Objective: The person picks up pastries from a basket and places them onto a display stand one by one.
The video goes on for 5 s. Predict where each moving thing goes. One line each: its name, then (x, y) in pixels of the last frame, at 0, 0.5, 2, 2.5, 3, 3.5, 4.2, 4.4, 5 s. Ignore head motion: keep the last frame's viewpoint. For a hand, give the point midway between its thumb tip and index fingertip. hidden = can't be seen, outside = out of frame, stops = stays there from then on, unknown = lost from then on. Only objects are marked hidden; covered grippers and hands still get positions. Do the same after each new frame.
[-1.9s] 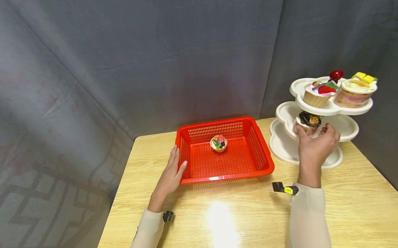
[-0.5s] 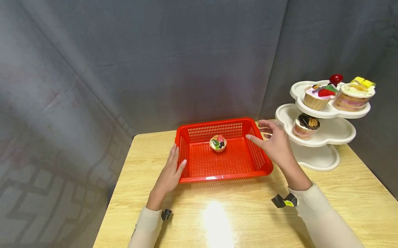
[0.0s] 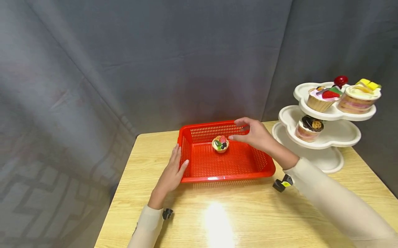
fruit tart with strawberries, blueberries and green leaves: (220, 144) (220, 144) (220, 143) (219, 140) (221, 132) (225, 131) (236, 131) (241, 132) (257, 136)
right hand: (236, 131) (222, 128) (223, 144) (223, 141) (223, 134) (227, 133) (237, 134) (242, 134) (260, 136)

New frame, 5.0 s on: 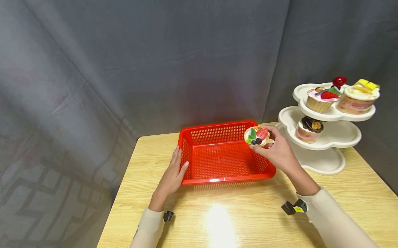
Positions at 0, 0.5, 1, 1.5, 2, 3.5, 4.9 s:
fruit tart with strawberries, blueberries and green leaves: (257, 137) (273, 140) (296, 142) (315, 145) (344, 149) (355, 132) (350, 128)
right hand: (260, 137) (277, 141) (300, 142) (320, 146) (350, 148) (362, 128) (356, 123)

